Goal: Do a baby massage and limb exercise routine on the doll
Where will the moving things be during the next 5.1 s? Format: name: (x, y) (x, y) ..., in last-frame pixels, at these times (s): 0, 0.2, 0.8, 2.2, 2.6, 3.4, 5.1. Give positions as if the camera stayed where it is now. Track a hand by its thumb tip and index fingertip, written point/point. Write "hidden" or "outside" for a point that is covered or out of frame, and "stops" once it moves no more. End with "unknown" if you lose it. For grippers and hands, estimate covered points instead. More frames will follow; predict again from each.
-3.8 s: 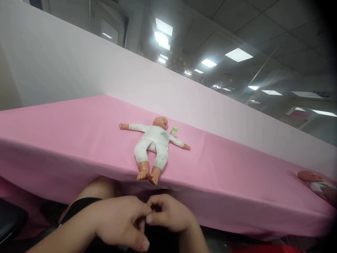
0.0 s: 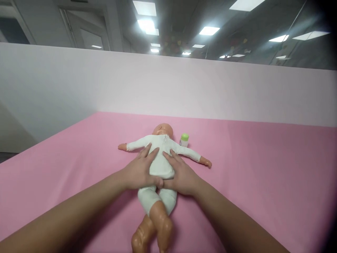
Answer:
baby doll in white suit: (161, 159) (159, 158) (159, 158) (159, 163) (159, 164) (158, 170) (158, 175)
left hand: (162, 181)/(156, 148) (153, 191)/(155, 148) (156, 178)/(160, 167) (155, 171)/(159, 171) (155, 171)/(159, 171) (156, 170)/(157, 171) (157, 172)/(157, 148)
right hand: (159, 187)/(165, 152) (164, 188)/(165, 152) (166, 173)/(166, 166) (165, 173)/(163, 171) (164, 170)/(160, 169) (164, 172)/(161, 164) (161, 168)/(162, 149)

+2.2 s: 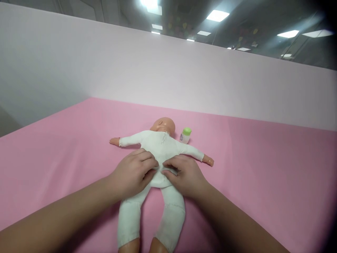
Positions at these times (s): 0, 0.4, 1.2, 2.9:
baby doll in white suit: (159, 160) (159, 161) (157, 168) (157, 172)
left hand: (154, 168)/(158, 169) (154, 169)/(158, 168) (156, 168)/(156, 168) (156, 169)/(156, 143)
right hand: (165, 171)/(163, 168) (164, 168)/(159, 166) (164, 170)/(161, 161) (161, 165)/(162, 144)

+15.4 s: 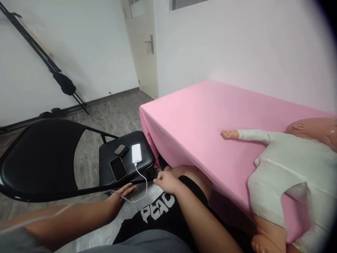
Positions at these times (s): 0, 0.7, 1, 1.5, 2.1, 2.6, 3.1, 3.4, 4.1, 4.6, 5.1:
black smartphone: (118, 169) (122, 166) (128, 157) stops
left hand: (126, 208)/(131, 204) (125, 163)/(112, 163) (137, 162)/(136, 154) (137, 159)/(137, 153) (137, 160)/(139, 156) (136, 160)/(138, 157) unknown
right hand: (153, 182)/(159, 185) (158, 171)/(162, 175) (158, 171)/(160, 174) (159, 170)/(161, 173) (160, 170)/(161, 173) (161, 169)/(162, 172) (160, 169)/(162, 172) (160, 169)/(162, 172) (160, 169)/(162, 172) (160, 168)/(162, 171) (147, 164)/(147, 164)

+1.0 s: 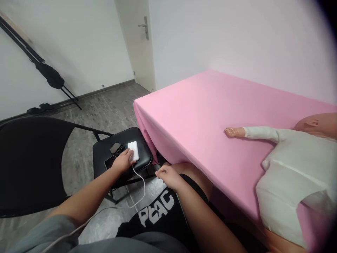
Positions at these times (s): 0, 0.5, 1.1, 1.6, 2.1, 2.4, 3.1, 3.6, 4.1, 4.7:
right hand: (156, 172)/(159, 175) (157, 171)/(159, 174) (158, 171)/(160, 173) (159, 170)/(161, 173) (158, 170)/(160, 173) (158, 170)/(160, 173) (158, 170)/(160, 173) (158, 169)/(161, 172) (144, 164)/(144, 163) (132, 157)/(128, 151)

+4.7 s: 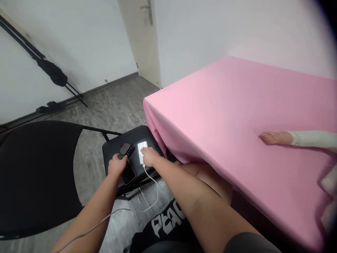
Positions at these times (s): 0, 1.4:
right hand: (144, 159)/(139, 152) (143, 144)/(140, 142)

